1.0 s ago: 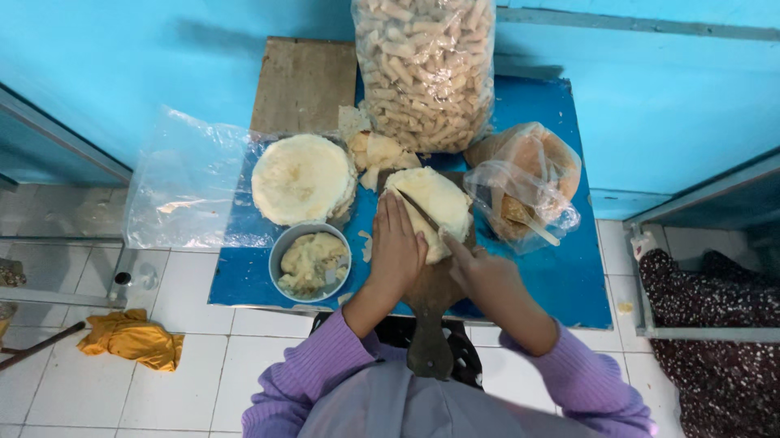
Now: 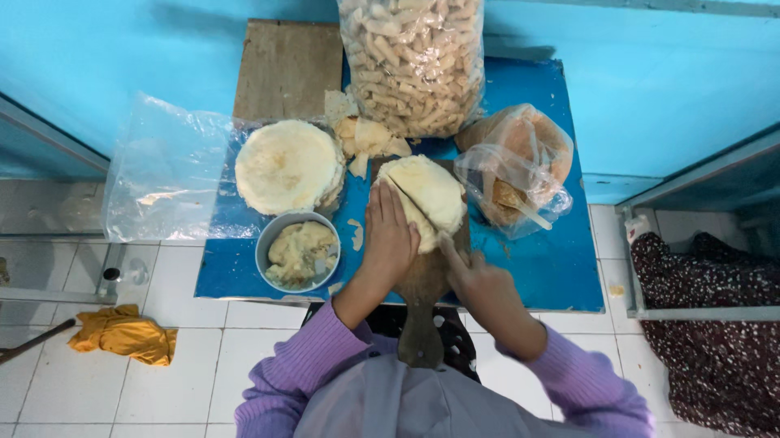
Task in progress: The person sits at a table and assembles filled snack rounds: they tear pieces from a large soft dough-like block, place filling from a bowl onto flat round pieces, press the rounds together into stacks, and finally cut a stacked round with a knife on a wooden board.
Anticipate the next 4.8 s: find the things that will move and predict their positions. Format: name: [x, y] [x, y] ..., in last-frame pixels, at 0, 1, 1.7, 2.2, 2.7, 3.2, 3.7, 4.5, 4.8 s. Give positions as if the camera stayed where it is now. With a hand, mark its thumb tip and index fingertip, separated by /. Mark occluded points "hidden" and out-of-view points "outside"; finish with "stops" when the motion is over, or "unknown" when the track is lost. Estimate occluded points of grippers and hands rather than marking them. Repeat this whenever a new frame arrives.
kitchen knife with dark blade: [428, 220] [448, 243] [445, 246] [443, 242] [453, 259] [467, 266] [425, 208] [409, 191] [424, 207]
right hand: [457, 271]/[451, 236] [477, 292]/[469, 259] [472, 297]/[464, 260] [473, 298]/[465, 263] [477, 308]/[468, 271] [504, 321]/[490, 279] [452, 247]/[444, 216] [435, 234]/[427, 200] [449, 250]/[440, 216]

